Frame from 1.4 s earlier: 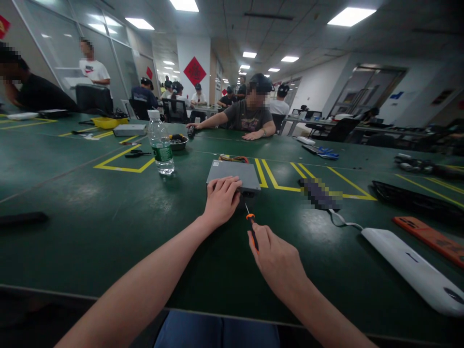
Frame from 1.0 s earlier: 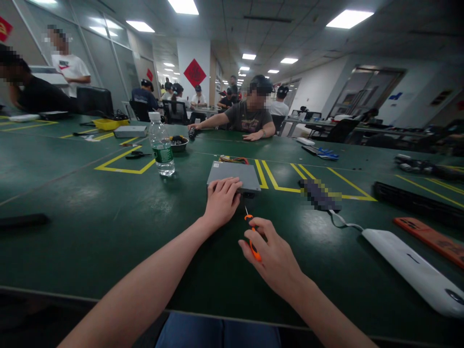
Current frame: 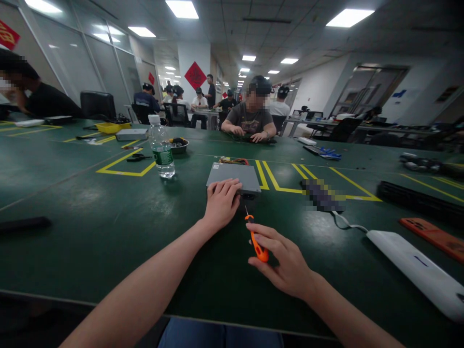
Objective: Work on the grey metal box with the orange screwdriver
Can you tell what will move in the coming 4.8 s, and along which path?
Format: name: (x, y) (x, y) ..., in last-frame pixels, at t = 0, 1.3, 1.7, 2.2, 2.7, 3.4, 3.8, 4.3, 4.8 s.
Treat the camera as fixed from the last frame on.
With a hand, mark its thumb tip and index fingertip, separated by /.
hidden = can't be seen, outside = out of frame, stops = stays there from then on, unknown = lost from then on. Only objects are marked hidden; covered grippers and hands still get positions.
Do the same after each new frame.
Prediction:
right hand: (253, 261)/(251, 241) (250, 264)/(241, 244) (250, 267)/(243, 243) (245, 270)/(241, 247) (247, 268)/(245, 246) (252, 266)/(239, 249) (249, 269)/(242, 246) (251, 269)/(246, 242) (249, 268)/(241, 243)

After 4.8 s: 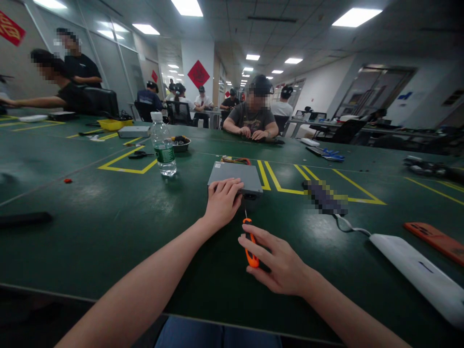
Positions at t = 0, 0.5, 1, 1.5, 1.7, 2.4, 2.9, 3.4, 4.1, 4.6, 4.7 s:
orange and black screwdriver: (249, 234) (262, 235) (271, 234) (267, 234) (267, 234) (267, 236) (265, 236) stops
right hand: (250, 269)/(242, 243) (263, 265)/(262, 243) (270, 258)/(269, 239) (267, 264)/(265, 246) (266, 269)/(264, 246) (267, 273)/(258, 244) (266, 273)/(260, 242) (266, 272)/(262, 243) (264, 268)/(255, 245) stops

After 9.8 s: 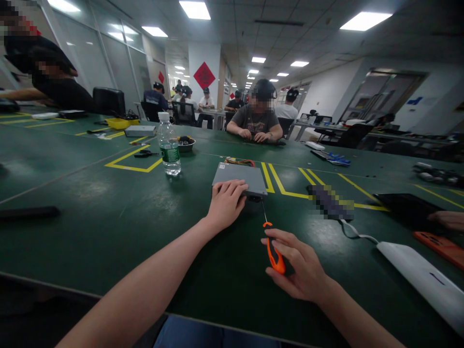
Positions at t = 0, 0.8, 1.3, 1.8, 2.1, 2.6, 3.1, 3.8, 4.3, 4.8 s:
orange and black screwdriver: (270, 239) (258, 237) (266, 228) (271, 225) (273, 224) (273, 225) (263, 231) (251, 234) (249, 236) (247, 236)
right hand: (270, 268)/(268, 247) (260, 267)/(256, 246) (272, 252)/(272, 231) (275, 239)/(278, 223) (277, 236)/(280, 221) (277, 238)/(280, 223) (265, 246)/(253, 242) (255, 267)/(246, 246) (250, 270)/(239, 250) (246, 268)/(237, 252)

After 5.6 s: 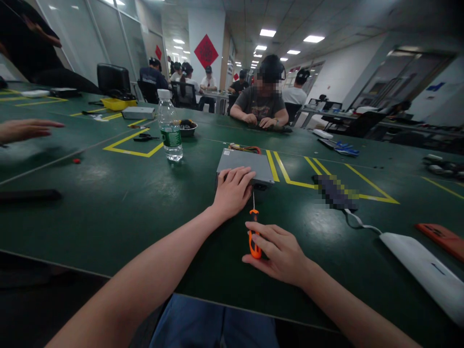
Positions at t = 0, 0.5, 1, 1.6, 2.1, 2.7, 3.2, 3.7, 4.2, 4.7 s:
orange and black screwdriver: (254, 224) (253, 225) (251, 227) (254, 225) (256, 225) (251, 224) (255, 224) (261, 224) (258, 225) (280, 227)
right hand: (249, 259)/(250, 242) (247, 258)/(249, 242) (246, 257)/(247, 240) (250, 256)/(250, 244) (251, 256)/(252, 239) (252, 255)/(243, 239) (256, 257)/(248, 239) (258, 254)/(254, 235) (263, 244)/(248, 240) (278, 238)/(276, 244)

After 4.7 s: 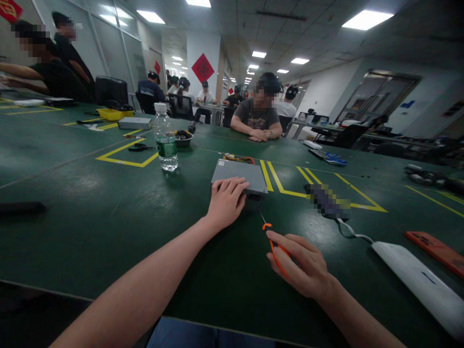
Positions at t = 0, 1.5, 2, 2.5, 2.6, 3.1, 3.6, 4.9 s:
right hand: (272, 250)/(269, 257) (277, 244)/(274, 247) (282, 250)/(276, 240) (277, 249)/(277, 242) (280, 251)/(272, 246) (279, 248)/(274, 241) (275, 252)/(263, 244) (277, 248)/(269, 243)

